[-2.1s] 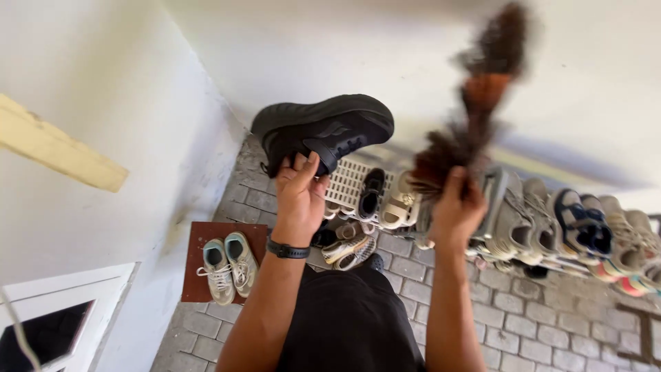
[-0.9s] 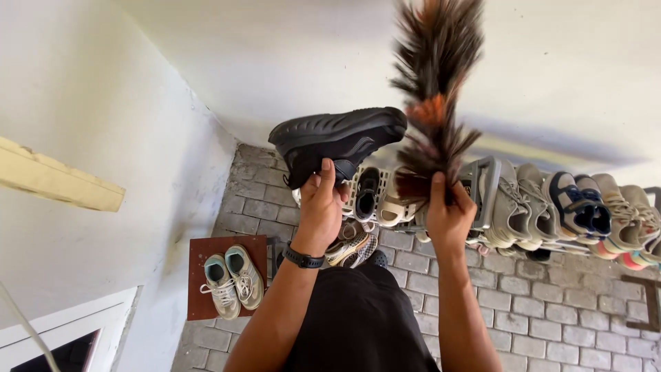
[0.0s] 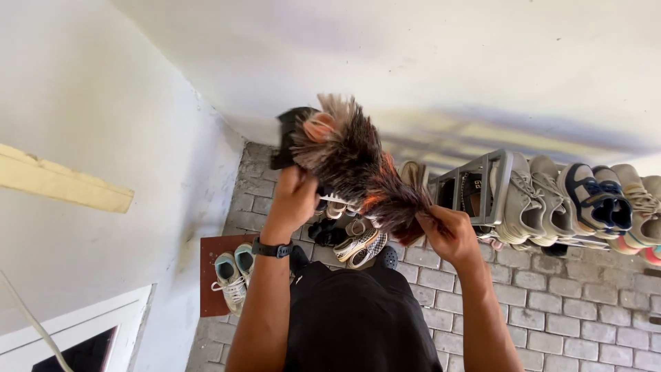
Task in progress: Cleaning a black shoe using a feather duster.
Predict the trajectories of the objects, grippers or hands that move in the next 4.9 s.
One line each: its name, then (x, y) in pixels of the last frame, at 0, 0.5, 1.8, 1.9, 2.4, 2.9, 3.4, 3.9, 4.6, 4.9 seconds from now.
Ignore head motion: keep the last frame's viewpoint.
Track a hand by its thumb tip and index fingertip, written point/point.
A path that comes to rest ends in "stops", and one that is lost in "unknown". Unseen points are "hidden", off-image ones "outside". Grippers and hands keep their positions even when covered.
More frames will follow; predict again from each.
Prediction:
black shoe: (293, 132) (277, 152) (347, 137) (351, 138) (374, 188) (377, 199) (363, 193) (317, 163) (335, 133) (353, 131)
brown and orange feather duster: (364, 170) (349, 174) (406, 113) (403, 113) (383, 119) (385, 123) (403, 118) (400, 117) (426, 102) (466, 98)
left hand: (317, 173)/(324, 172) (313, 178)/(324, 176) (323, 176)/(331, 172) (326, 182)/(335, 177) (348, 208)/(355, 203) (348, 240)/(358, 230) (351, 238)/(348, 230) (313, 206)/(303, 204) (315, 185)/(307, 179) (332, 182)/(320, 180)
right hand: (416, 214)/(417, 215) (406, 211)/(409, 220) (442, 177)/(446, 197) (442, 181)/(443, 198) (437, 179)/(436, 190) (396, 188)/(375, 201) (382, 204)/(387, 203) (417, 191)/(413, 198) (439, 185)/(437, 199) (452, 179)/(443, 189)

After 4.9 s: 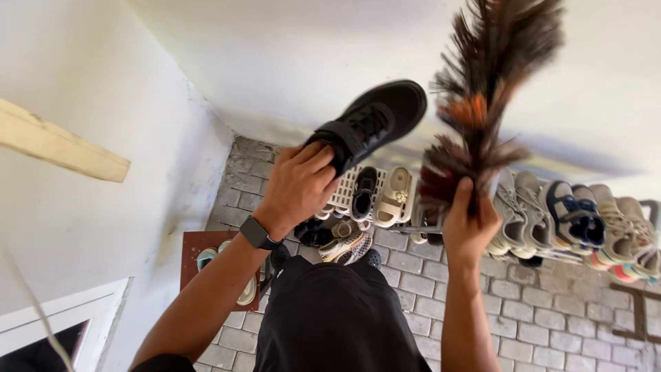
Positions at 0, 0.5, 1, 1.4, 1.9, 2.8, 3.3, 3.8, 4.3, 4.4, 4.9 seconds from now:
black shoe: (367, 126) (393, 148) (354, 194) (347, 208) (362, 124) (368, 127) (376, 112) (329, 115) (309, 111) (285, 71) (270, 78)
brown and orange feather duster: (480, 103) (366, 200) (422, 134) (405, 130) (365, 157) (474, 103) (366, 148) (353, 146) (340, 117) (341, 146) (322, 158)
left hand: (341, 175)/(329, 172) (360, 198)/(363, 200) (315, 206)/(336, 209) (326, 220)/(333, 221) (317, 200)/(318, 183) (359, 188)/(345, 171) (366, 188)/(353, 173) (345, 176)/(335, 161) (343, 150)/(342, 136) (327, 142)/(328, 125) (330, 160)/(325, 148)
right hand: (459, 182)/(449, 191) (443, 216)/(446, 219) (439, 206)/(439, 221) (439, 194)/(438, 208) (443, 200)/(443, 213) (473, 179)/(467, 192) (433, 197)/(430, 208) (376, 218)/(370, 224) (376, 192)/(377, 202) (373, 213)/(372, 220) (361, 213)/(362, 216)

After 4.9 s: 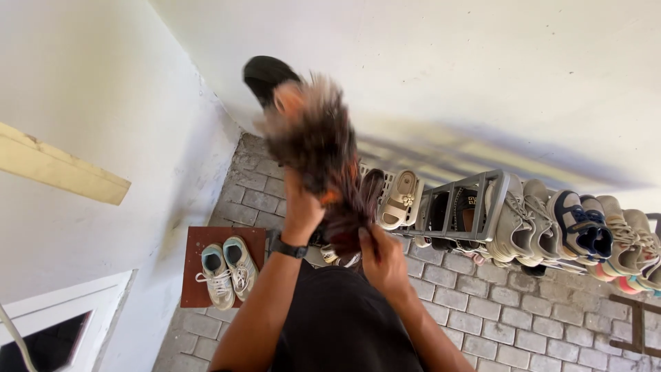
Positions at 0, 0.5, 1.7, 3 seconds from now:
black shoe: (275, 87) (290, 105) (352, 158) (340, 184)
brown and orange feather duster: (325, 170) (322, 178) (332, 175) (431, 133)
left hand: (333, 173)/(329, 161) (341, 177)/(338, 165) (320, 177)/(337, 174) (338, 222)/(326, 222)
right hand: (363, 229)/(363, 231) (363, 232)/(360, 234) (400, 221)/(392, 226) (436, 199)/(433, 213)

